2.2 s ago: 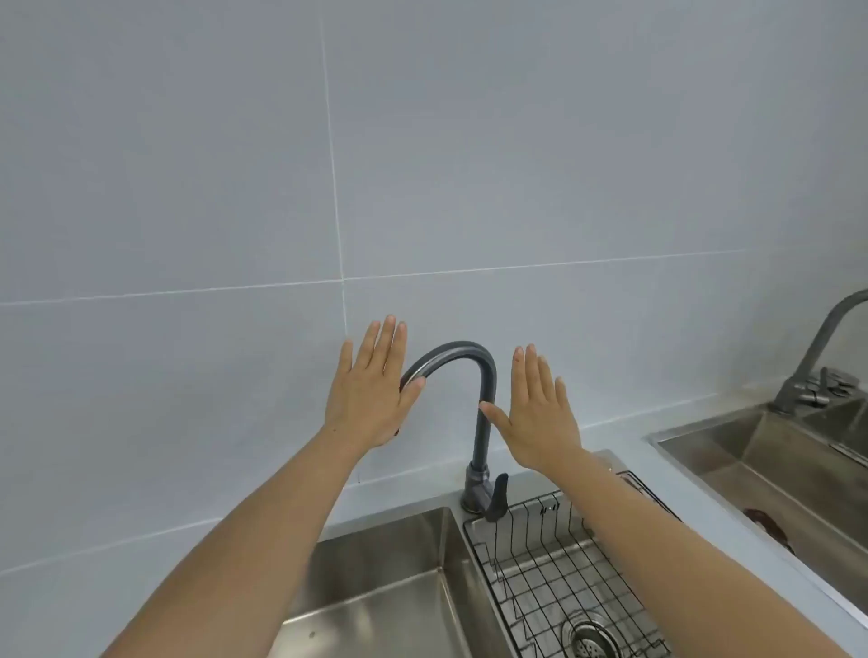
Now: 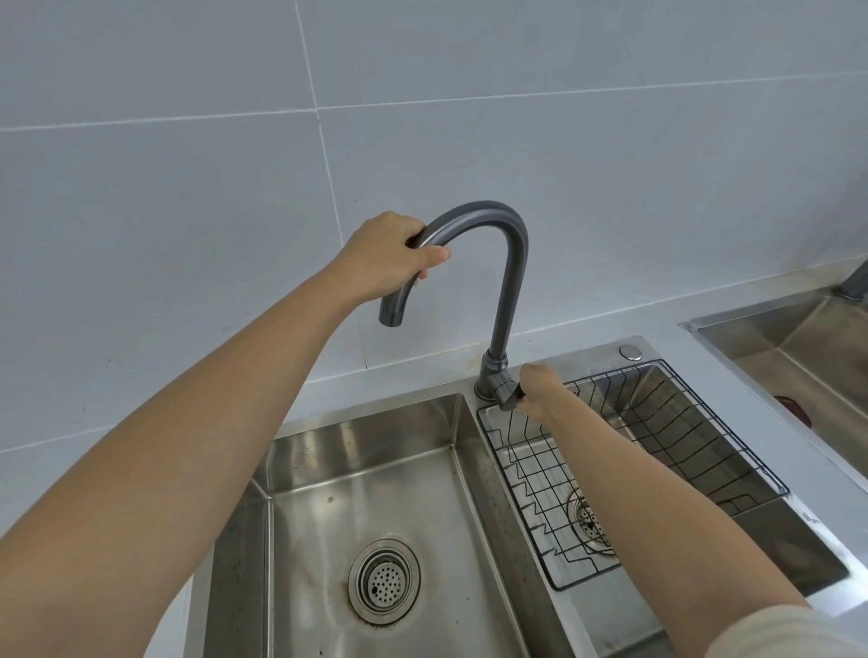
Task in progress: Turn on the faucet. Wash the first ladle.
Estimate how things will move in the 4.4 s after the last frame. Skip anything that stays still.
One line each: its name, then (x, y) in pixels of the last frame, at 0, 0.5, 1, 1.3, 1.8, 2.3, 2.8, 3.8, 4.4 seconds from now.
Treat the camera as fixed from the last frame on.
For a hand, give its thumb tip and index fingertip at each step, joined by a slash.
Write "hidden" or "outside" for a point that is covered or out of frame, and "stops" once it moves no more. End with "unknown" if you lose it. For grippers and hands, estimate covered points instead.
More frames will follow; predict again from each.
long twisted metal bar spoon: hidden hidden hidden hidden hidden outside outside outside (114, 657)
left hand: (450, 243)/(439, 257) (449, 242)/(438, 256) (448, 244)/(436, 255) (449, 248)/(416, 199) (211, 413)/(145, 350) outside outside outside outside

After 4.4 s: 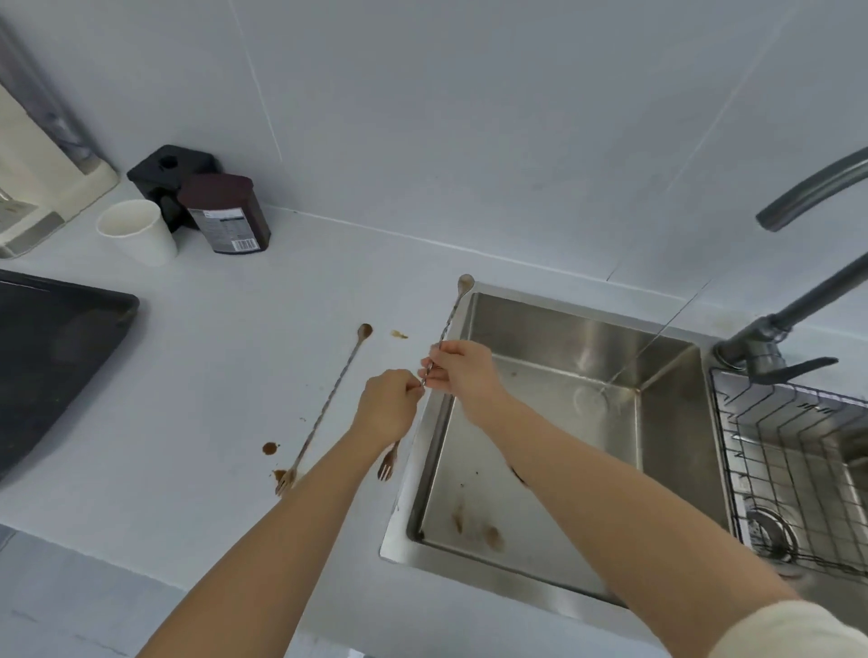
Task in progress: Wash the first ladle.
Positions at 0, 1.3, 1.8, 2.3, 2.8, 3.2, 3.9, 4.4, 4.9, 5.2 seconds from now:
long twisted metal bar spoon: (427, 374) (617, 395) (626, 385) (626, 377) (623, 376) (619, 365) (627, 349) (630, 338) (650, 326) (661, 316)
left hand: (411, 381)/(419, 398) (602, 399)/(600, 408) (601, 403)/(602, 419) (602, 392)/(604, 411) (600, 392)/(595, 402) (600, 379)/(590, 383) (606, 362)/(594, 364) (605, 350)/(596, 355) (623, 332)/(616, 341) (632, 322)/(626, 326)
right hand: (432, 355)/(430, 355) (624, 375)/(622, 372) (668, 321)/(669, 317) (681, 297)/(669, 314) (692, 291)/(672, 315) (695, 290)/(673, 294) (689, 285)/(685, 284) (672, 298)/(692, 287) (701, 288)/(690, 300) (691, 296)/(703, 291)

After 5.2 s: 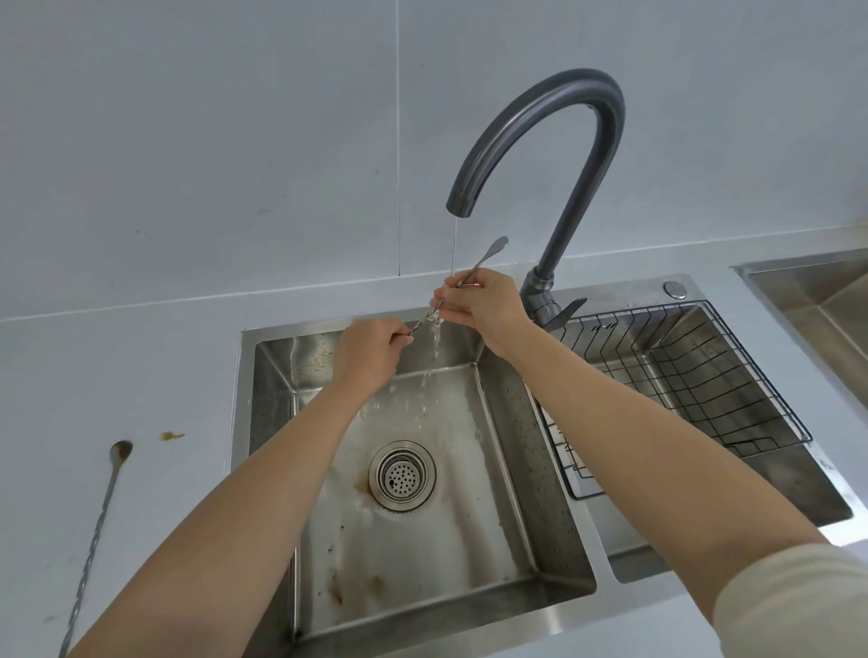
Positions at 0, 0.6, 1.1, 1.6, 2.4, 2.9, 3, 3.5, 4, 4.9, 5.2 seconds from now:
long twisted metal bar spoon: (425, 319) (438, 285) (481, 282) (502, 285) (465, 275) (480, 277) (489, 278) (545, 294) (550, 295) (541, 269) (544, 263)
left hand: (407, 330)/(407, 333) (422, 301)/(418, 310) (480, 284)/(479, 282) (458, 279)/(469, 279) (415, 277)/(423, 271) (446, 275)/(444, 270) (451, 273)/(453, 270) (462, 278)/(468, 278) (457, 278)/(460, 281) (441, 287)/(442, 282) (448, 287)/(447, 285)
right hand: (444, 289)/(447, 284) (460, 267)/(452, 270) (507, 272)/(496, 272) (533, 279)/(523, 278) (465, 270)/(472, 263) (483, 281)/(496, 267) (491, 280)/(506, 268) (553, 294)/(561, 283) (563, 297)/(573, 286) (549, 266)/(555, 261) (556, 255)/(562, 249)

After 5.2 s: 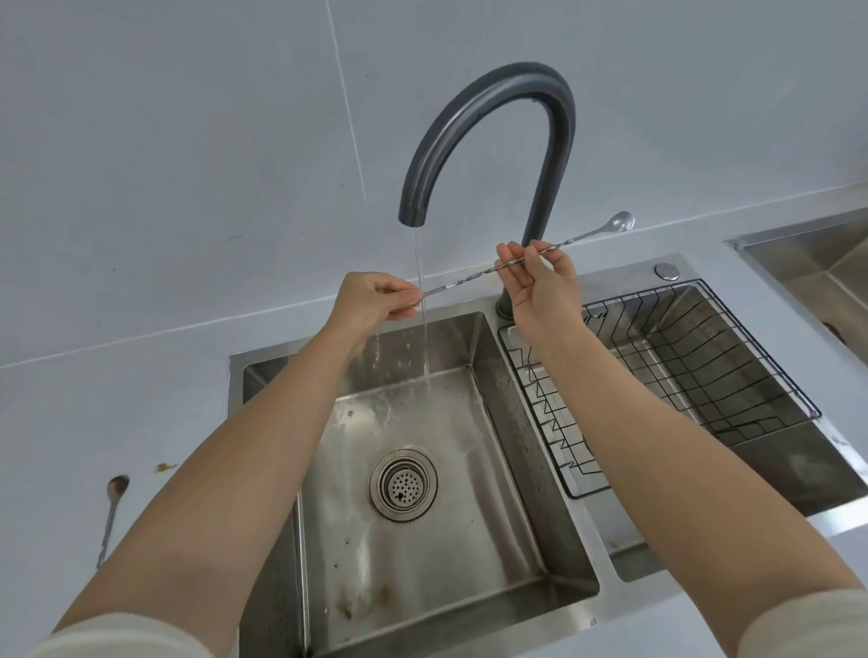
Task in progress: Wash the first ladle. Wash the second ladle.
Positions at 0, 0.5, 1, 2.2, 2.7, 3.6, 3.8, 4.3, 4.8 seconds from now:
long twisted metal bar spoon: (507, 263) (491, 267) (448, 426) (484, 487) (484, 496) stops
long twisted metal bar spoon: (100, 563) (100, 563) (100, 563) (100, 563) (100, 563) (94, 604) (97, 601) (106, 582) (301, 474)
left hand: (419, 295)/(419, 293) (404, 338)/(409, 325) (438, 519)/(439, 531) (469, 536)/(462, 534) (250, 583)/(243, 557) outside outside (68, 618)/(87, 619) (289, 503)/(301, 521)
right hand: (526, 252)/(529, 246) (502, 253)/(505, 236) (449, 413)/(444, 385) (478, 460)/(486, 453) (292, 475)/(317, 424) (114, 563)/(95, 568) (117, 562)/(92, 571) (123, 525)/(92, 543) (293, 438)/(294, 441)

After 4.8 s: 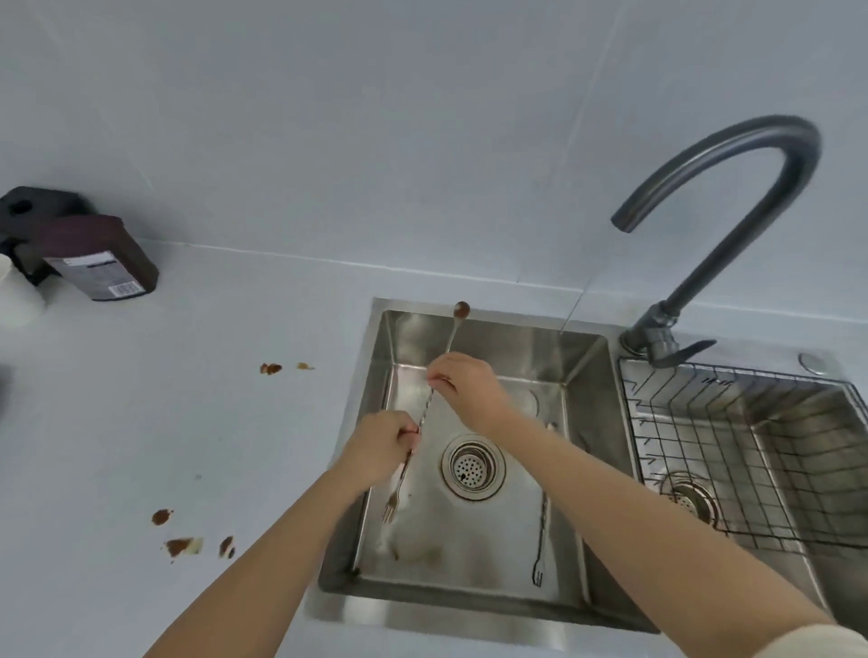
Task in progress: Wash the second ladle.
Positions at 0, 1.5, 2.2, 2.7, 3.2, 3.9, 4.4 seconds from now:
long twisted metal bar spoon: (425, 411) (522, 398) (529, 388) (527, 384) (527, 371) (526, 335) (561, 303)
left hand: (412, 429)/(416, 448) (507, 416)/(505, 428) (511, 412)/(509, 420) (510, 408)/(502, 410) (512, 389)/(503, 393) (514, 346)/(505, 350) (538, 294)/(534, 296)
right hand: (434, 377)/(429, 381) (562, 326)/(561, 315) (567, 297)/(558, 315) (568, 305)/(556, 307) (555, 313)/(563, 306) (564, 299)/(565, 300) (588, 289)/(584, 291)

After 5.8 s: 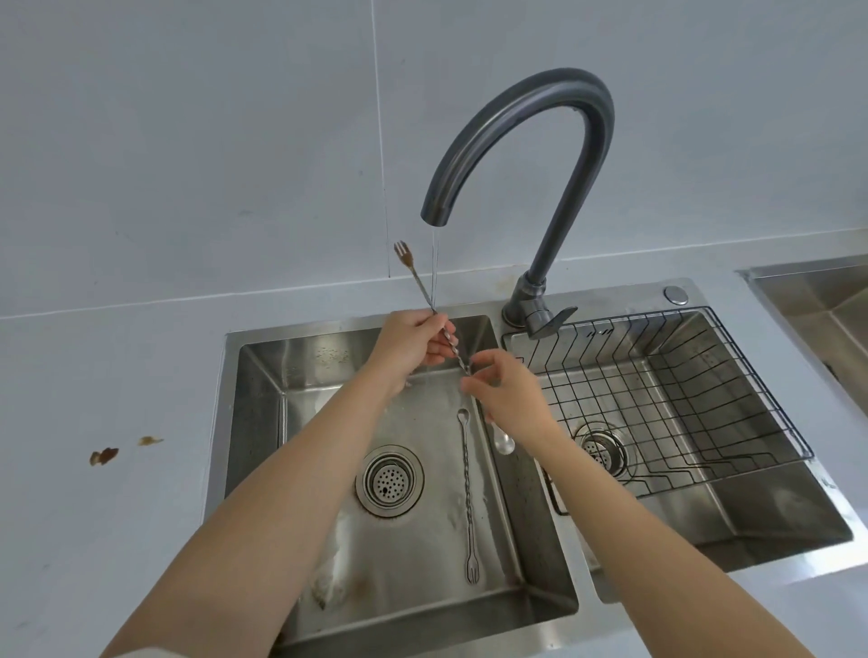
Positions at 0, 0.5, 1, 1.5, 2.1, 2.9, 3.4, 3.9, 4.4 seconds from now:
long twisted metal bar spoon: (454, 347) (444, 331) (449, 373) (447, 390) (446, 404) (446, 396) (448, 392) (446, 383) (447, 379)
left hand: (442, 313)/(457, 329) (439, 294)/(448, 302) (445, 316)/(452, 316) (444, 310)/(450, 332) (440, 324)/(440, 314) (439, 312)/(438, 284) (443, 282)/(441, 294) (443, 312)/(437, 277) (428, 262)/(439, 304)
right hand: (464, 375)/(466, 361) (450, 365)/(451, 376) (446, 412)/(450, 418) (444, 436)/(451, 443) (445, 447)/(450, 454) (445, 441)/(445, 449) (451, 433)/(437, 444) (448, 418)/(433, 429) (449, 413)/(439, 427)

